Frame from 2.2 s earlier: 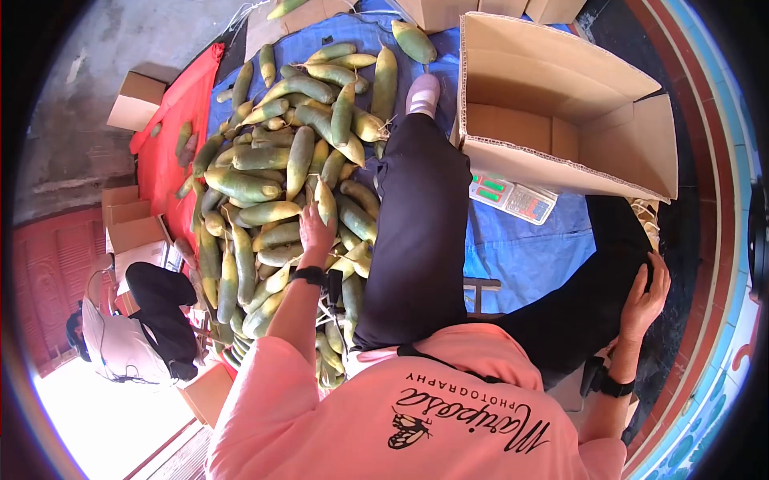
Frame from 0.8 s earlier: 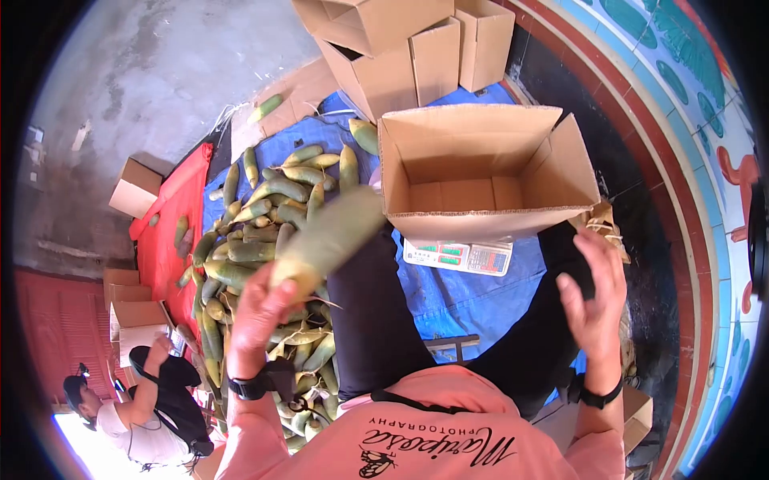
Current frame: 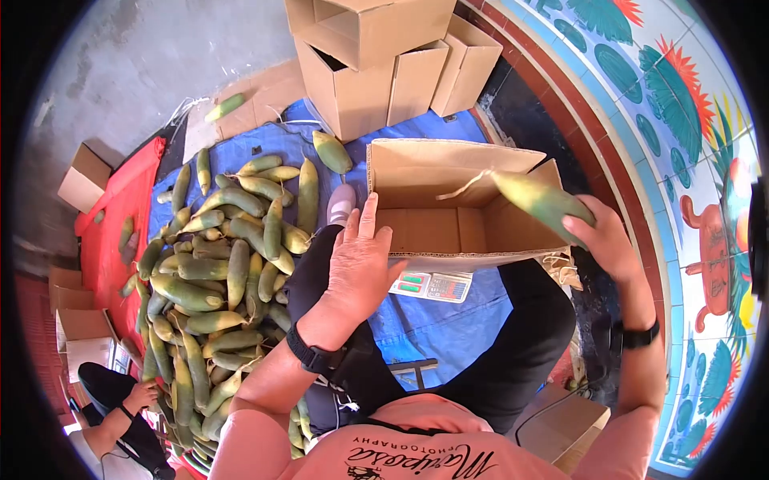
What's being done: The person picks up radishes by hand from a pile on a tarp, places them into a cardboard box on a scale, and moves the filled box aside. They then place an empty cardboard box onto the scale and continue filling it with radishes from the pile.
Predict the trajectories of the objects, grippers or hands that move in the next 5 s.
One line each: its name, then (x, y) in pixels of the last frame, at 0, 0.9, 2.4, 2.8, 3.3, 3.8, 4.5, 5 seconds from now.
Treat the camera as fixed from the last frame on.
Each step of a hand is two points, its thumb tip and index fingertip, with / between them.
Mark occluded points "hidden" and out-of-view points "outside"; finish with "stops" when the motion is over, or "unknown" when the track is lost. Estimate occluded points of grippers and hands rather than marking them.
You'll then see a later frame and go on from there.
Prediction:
green radish with long thin root: (541, 202) (442, 223) stops
long green and yellow radish: (293, 324) (293, 324) (293, 324) (293, 324) (293, 324) (297, 329) (232, 309) (343, 348)
left hand: (401, 260)/(387, 229) (388, 256)/(387, 249) (403, 262)/(394, 241) (245, 269)/(240, 262) (286, 326)/(284, 323) (322, 351)/(325, 337) (226, 308)/(217, 299) (303, 361)/(308, 293)
right hand: (567, 217)/(571, 207) (488, 190)/(481, 187) (514, 219)/(509, 209) (549, 306)/(549, 299) (548, 306)/(547, 298) (545, 302)/(543, 296) (545, 303)/(544, 296) (457, 387)/(462, 324)

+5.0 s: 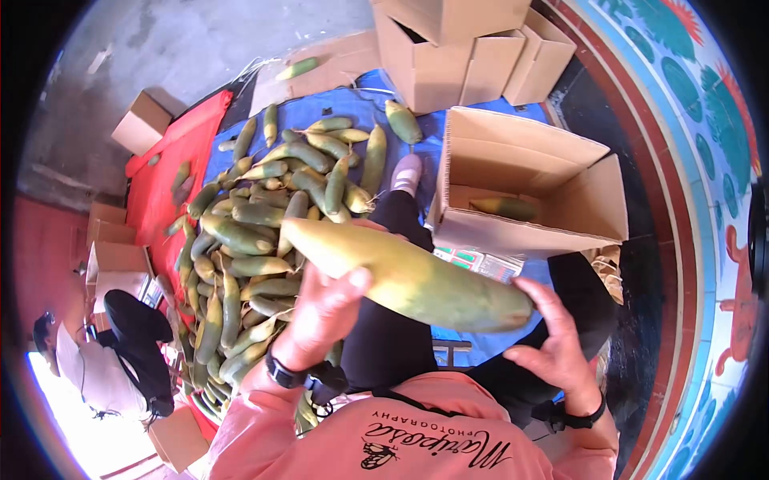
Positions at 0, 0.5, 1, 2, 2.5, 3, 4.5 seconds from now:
long green and yellow radish: (408, 278) (581, 216) (514, 203) (507, 226) stops
small green radish: hidden hidden hidden hidden (330, 288) (318, 250) hidden
left hand: (370, 278)/(380, 224) (482, 241)/(478, 193) (476, 256)/(472, 217) (351, 190)/(347, 168) (338, 317)/(332, 306) (297, 262)/(298, 262) (333, 189)/(330, 192)
right hand: (502, 353)/(520, 287) (623, 291)/(625, 247) (543, 212)/(545, 194) (598, 297)/(597, 289) (597, 297)/(597, 288) (595, 294)/(595, 286) (599, 298)/(600, 292)

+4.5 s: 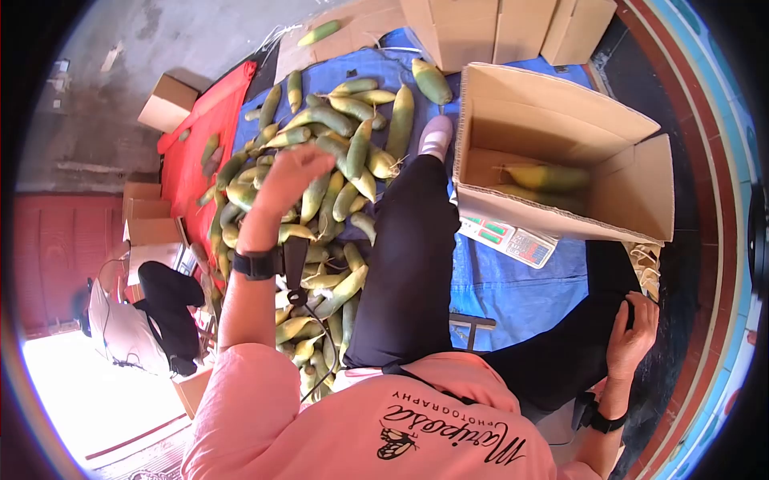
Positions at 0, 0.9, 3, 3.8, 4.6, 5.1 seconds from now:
tapered yellow-green radish: (342, 292) (371, 294) (571, 171) (521, 192) stops
slender green radish with yellow tip: (358, 149) (358, 149) (358, 149) (358, 149) (356, 148) (357, 105)
left hand: (332, 161)/(333, 164) (365, 284)/(358, 272) (572, 148)/(557, 163) (322, 198)/(325, 201) (361, 164)/(362, 171) (326, 158)/(347, 155)

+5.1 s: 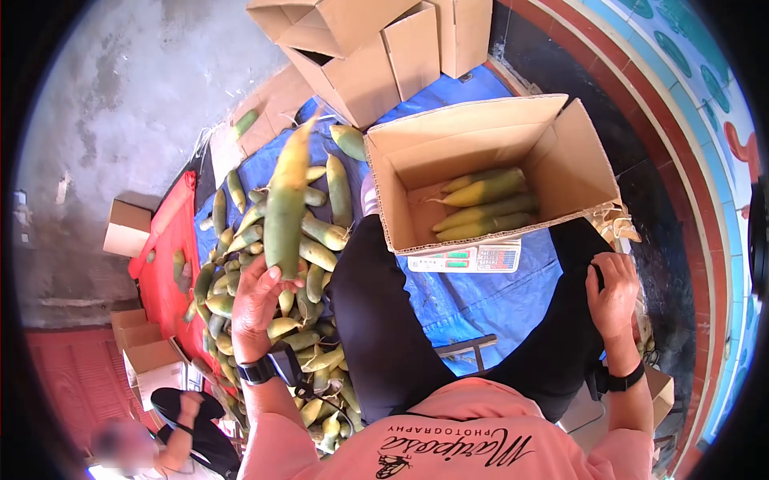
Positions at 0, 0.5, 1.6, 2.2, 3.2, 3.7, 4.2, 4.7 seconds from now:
slender green radish with yellow tip: (287, 202) (501, 186) (500, 210) stops
thick radish with stringy roots: (326, 233) (326, 233) (326, 233) (325, 233) (323, 295) (330, 293) stops
left hand: (275, 264)/(292, 252) (471, 181)/(461, 176) (340, 270)/(346, 271) (354, 246)/(354, 245) (307, 302)/(315, 309) (322, 293)/(330, 299) (322, 278)/(326, 289) (322, 291)/(322, 297)

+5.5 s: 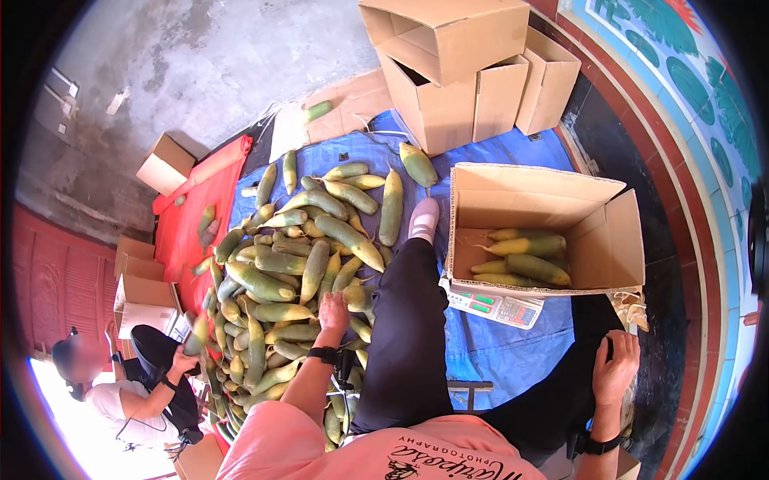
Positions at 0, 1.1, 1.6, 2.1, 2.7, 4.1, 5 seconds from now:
thick radish with stringy roots: (354, 298) (356, 302) (357, 306) (338, 282) (460, 221) (545, 251) (545, 251)
left hand: (345, 298)/(342, 299) (363, 313)/(347, 289) (368, 322)/(348, 296) (328, 299)/(316, 286) (450, 234)/(440, 218) unknown

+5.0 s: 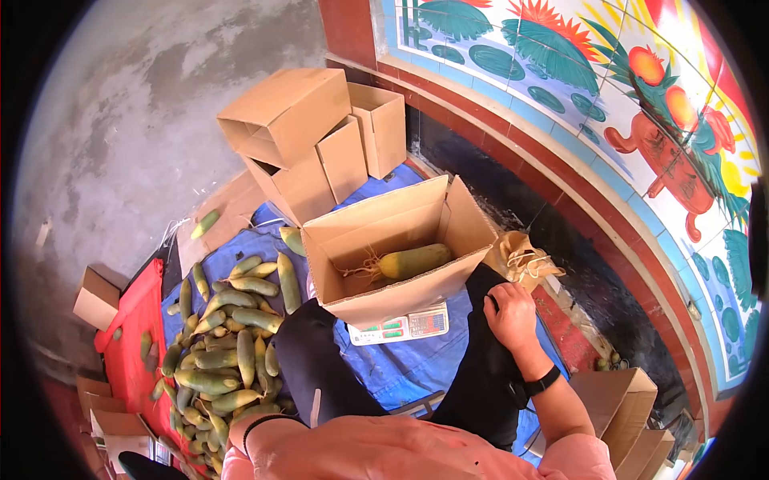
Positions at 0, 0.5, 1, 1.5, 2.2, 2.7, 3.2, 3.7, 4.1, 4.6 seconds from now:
plump pale green radish: hidden hidden (245, 355) (248, 357) (253, 359) (232, 323) (365, 245) (396, 243) stops
left hand: outside (229, 367)/(254, 363) (258, 371)/(253, 371) (257, 379)/(239, 373) (263, 370)/(254, 377) (222, 347)/(235, 358) (347, 244)/(346, 267) (350, 246)/(344, 242) (263, 300)/(268, 298) (282, 386)/(271, 384)
right hand: (489, 299)/(494, 297) (488, 298)/(491, 295) (487, 294)/(487, 290) (482, 292)/(480, 287) (481, 291)/(480, 288) (480, 294)/(480, 289) (488, 295)/(490, 290) (490, 295)/(491, 289) (486, 293)/(487, 289) (482, 293)/(482, 289)

